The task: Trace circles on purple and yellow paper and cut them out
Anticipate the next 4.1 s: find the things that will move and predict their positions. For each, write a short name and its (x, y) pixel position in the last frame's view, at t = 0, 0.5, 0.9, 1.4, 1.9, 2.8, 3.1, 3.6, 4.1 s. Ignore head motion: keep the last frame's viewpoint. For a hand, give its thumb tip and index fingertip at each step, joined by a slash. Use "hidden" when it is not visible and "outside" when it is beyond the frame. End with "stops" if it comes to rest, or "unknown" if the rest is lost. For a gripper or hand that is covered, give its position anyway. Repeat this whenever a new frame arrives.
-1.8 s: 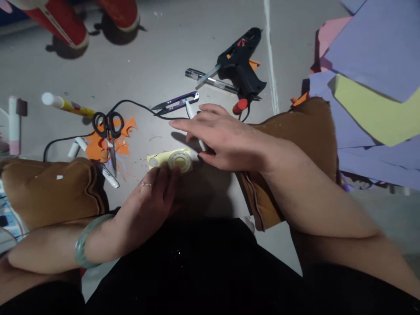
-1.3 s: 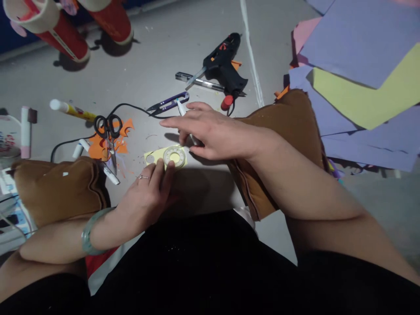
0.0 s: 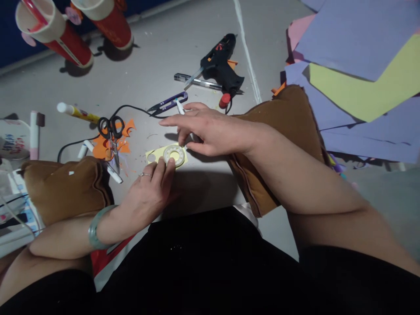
left hand: (174, 185)/(174, 159) (174, 185)/(175, 159) (173, 183)/(175, 158) (173, 182)/(174, 159) (173, 182)/(173, 158) (169, 180)/(173, 160) (171, 180)/(173, 160) (164, 182)/(179, 167) (167, 179)/(178, 164)
right hand: (189, 141)/(157, 126) (189, 140)/(158, 126) (188, 141)/(158, 126) (184, 150)/(156, 129) (180, 155)/(156, 138) (188, 140)/(157, 124) (191, 141)/(166, 133) (186, 143)/(180, 145) (185, 146)/(169, 145)

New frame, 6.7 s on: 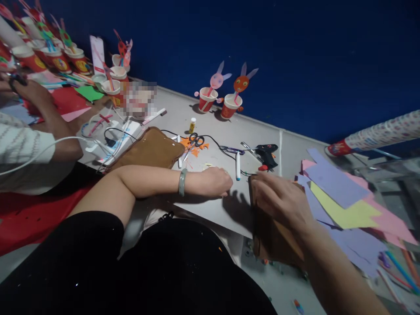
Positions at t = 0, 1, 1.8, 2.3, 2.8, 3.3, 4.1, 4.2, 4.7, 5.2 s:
black hot glue gun: (266, 154) (266, 154) (266, 154) (267, 150) (244, 137) (231, 138) (231, 138) (231, 138) (230, 134) (274, 147)
black pen: (250, 151) (250, 151) (250, 151) (250, 151) (250, 149) (249, 147) (265, 133) (264, 144) (240, 133) (294, 147)
right hand: (258, 183)/(250, 181) (185, 141)/(185, 144) (206, 151)/(203, 149) (267, 160)/(272, 156) (248, 147)/(249, 141) (255, 145)/(256, 146) (263, 146)/(264, 143) (260, 142)/(260, 138) (231, 144)/(232, 135) (269, 153)/(276, 148)

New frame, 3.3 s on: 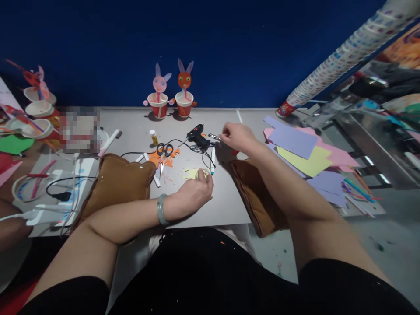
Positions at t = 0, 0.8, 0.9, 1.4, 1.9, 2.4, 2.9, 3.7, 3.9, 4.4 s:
black hot glue gun: (198, 136) (198, 136) (198, 136) (194, 133) (236, 130) (242, 138) stops
black pen: (216, 137) (224, 120) (227, 130) (203, 128) (252, 124) (259, 134) (217, 158) (215, 164) stops
left hand: (208, 196)/(209, 175) (209, 196)/(209, 174) (209, 195)/(209, 174) (207, 196)/(209, 174) (207, 196)/(208, 174) (208, 195)/(208, 173) (207, 193)/(207, 173) (197, 190)/(202, 175) (197, 191)/(203, 177) unknown
right hand: (220, 135)/(221, 135) (227, 132)/(227, 129) (222, 131)/(221, 127) (199, 141)/(197, 133) (234, 137)/(238, 130) (242, 144)/(247, 138) (211, 167)/(211, 165) (210, 182)/(209, 173) (208, 181)/(209, 174) (206, 180)/(208, 173)

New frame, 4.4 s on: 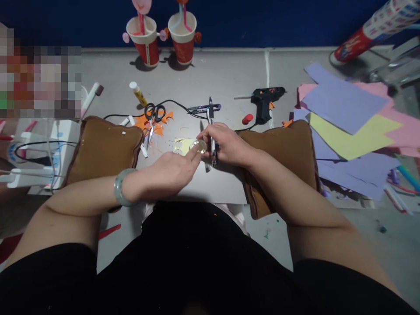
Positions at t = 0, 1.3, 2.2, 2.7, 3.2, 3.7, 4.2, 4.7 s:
black pen: (212, 131) (200, 101) (174, 114) (183, 108) (200, 100) (224, 107) (236, 128) (237, 157)
right hand: (201, 153)/(204, 145) (176, 127)/(182, 127) (176, 139)/(182, 139) (180, 132)/(186, 133) (189, 127)/(194, 126) (200, 127)/(204, 129) (210, 137)/(215, 137) (215, 150)/(217, 153)

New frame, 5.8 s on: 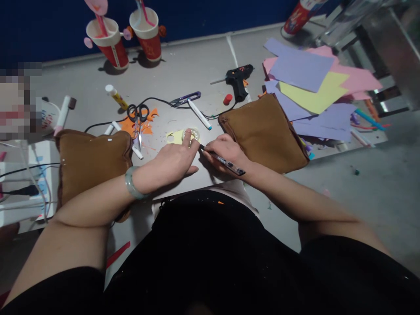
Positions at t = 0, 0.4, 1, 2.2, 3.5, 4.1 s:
small yellow paper scrap: (177, 137) (181, 137) (182, 136) (182, 133) stops
black pen: (222, 161) (215, 173) (197, 176) (205, 169) (225, 153) (215, 168)
left hand: (192, 168)/(193, 146) (186, 158)/(192, 138) (182, 153)/(188, 132) (179, 153)/(189, 132) (180, 153)/(195, 141) (181, 153)/(194, 142)
right hand: (203, 154)/(204, 155) (198, 163)/(195, 162) (190, 159)/(185, 159) (196, 158)/(195, 164) (209, 145)/(206, 148) (202, 157)/(200, 163)

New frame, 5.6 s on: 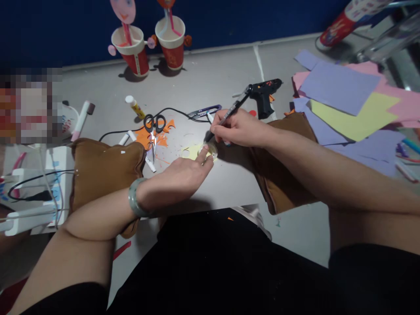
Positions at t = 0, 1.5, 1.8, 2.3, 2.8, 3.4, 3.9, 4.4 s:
clear tape roll: (209, 152) (208, 151) (207, 151) (237, 110) (239, 110) stops
small yellow paper scrap: (195, 151) (190, 151) (198, 162) stops
black pen: (230, 113) (223, 131) (216, 142) (252, 92) (227, 111) (217, 130) (212, 147) (203, 151)
left hand: (193, 172)/(209, 160) (195, 166)/(207, 159) (191, 143)/(201, 141) (182, 136)/(189, 131) (187, 150)/(186, 145) (181, 136)/(193, 134) (146, 88)/(154, 86) (146, 137)/(139, 130)
right hand: (206, 131)/(215, 134) (213, 147)/(210, 137) (210, 157)/(207, 146) (237, 115)/(243, 97) (217, 123)/(216, 118) (207, 134)/(208, 135) (202, 152)/(202, 153) (200, 153)/(200, 158)

